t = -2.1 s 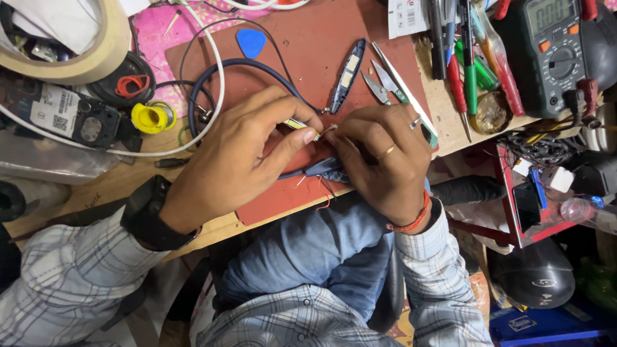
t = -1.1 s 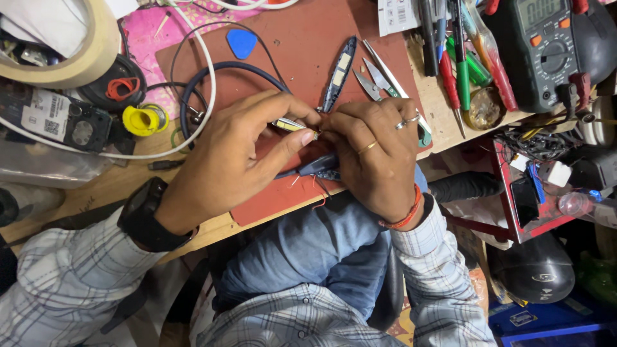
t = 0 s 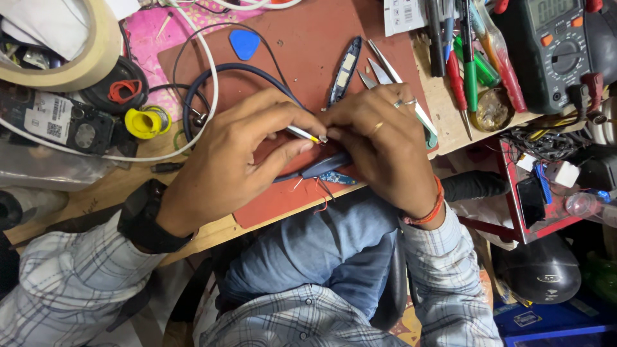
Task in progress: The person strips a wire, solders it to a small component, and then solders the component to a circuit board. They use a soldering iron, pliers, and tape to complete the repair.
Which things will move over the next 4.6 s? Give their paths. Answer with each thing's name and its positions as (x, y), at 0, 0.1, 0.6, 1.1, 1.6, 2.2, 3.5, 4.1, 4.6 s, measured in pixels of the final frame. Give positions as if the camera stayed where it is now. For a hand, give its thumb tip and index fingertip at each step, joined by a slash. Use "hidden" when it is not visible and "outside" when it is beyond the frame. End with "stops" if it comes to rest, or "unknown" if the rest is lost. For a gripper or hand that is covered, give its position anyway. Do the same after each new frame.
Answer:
small silver and yellow battery: (302, 133) (301, 129) (303, 125) (305, 130) (301, 126) (295, 130) (292, 144) (276, 153) (273, 146)
left hand: (302, 146)/(314, 129) (304, 139)/(318, 123) (309, 134)/(317, 121) (314, 137)/(319, 123) (308, 134)/(313, 116) (309, 134)/(307, 120) (308, 143)/(305, 126) (308, 133)/(302, 127) (303, 129)/(301, 125)
right hand: (333, 129)/(332, 115) (340, 124)/(343, 105) (339, 132)/(365, 100) (336, 130)/(364, 93) (333, 126)/(350, 98) (330, 128)/(348, 102) (326, 126)/(335, 110) (326, 131)/(337, 113) (321, 131)/(326, 119)

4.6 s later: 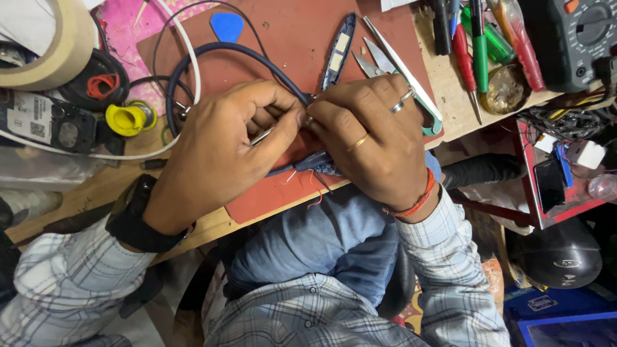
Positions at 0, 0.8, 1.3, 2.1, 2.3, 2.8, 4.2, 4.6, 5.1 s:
blue neckband earphone cable: (220, 45) (220, 45) (220, 45) (220, 45) (220, 45) (220, 45) (198, 34) (212, 36) outside
small silver and yellow battery: (263, 135) (266, 132) (272, 131) (278, 135) (276, 134) (271, 131) hidden hidden hidden
blue casing half with white pads: (338, 51) (338, 51) (338, 51) (338, 51) (338, 51) (338, 51) (430, 91) (444, 93) (449, 82)
left hand: (294, 116)/(293, 112) (299, 114)/(299, 111) (302, 116)/(297, 112) (308, 128)/(298, 120) (301, 132)/(293, 125) (303, 130)/(299, 119) (264, 115)/(260, 119) (276, 113)/(275, 108) (283, 81)/(255, 65)
right hand: (314, 118)/(316, 105) (314, 119)/(315, 108) (315, 117)/(319, 106) (325, 119)/(325, 108) (366, 98)/(372, 93) (407, 84)/(418, 82) (416, 104)/(417, 95) (432, 108)/(432, 102) (439, 101)/(436, 92)

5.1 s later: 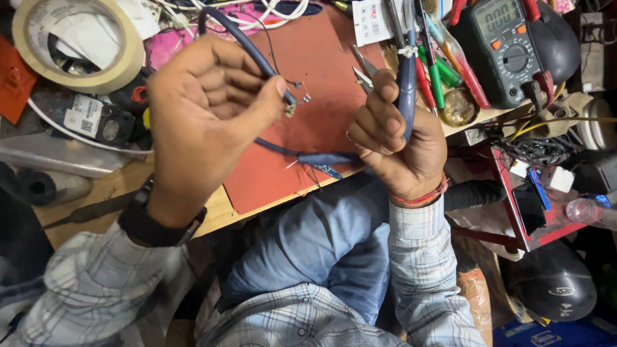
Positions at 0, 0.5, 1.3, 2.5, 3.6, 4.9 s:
blue neckband earphone cable: (220, 17) (246, 14) (209, 31) (173, 14) (161, 20) (144, 18)
blue casing half with white pads: (406, 94) (357, 82) (334, 116) stops
dark blue plastic casing shell: hidden hidden hidden hidden (326, 83) (347, 80)
left hand: (279, 85)/(259, 73) (290, 78)/(271, 69) (274, 119)/(258, 99) (246, 104)/(234, 90) (244, 103)/(222, 92) (238, 101)/(212, 73)
right hand: (397, 106)/(395, 100) (367, 76)/(369, 81) (404, 75)/(406, 71) (336, 2)/outside (340, 83)/(331, 78) (349, 82)/(335, 76)

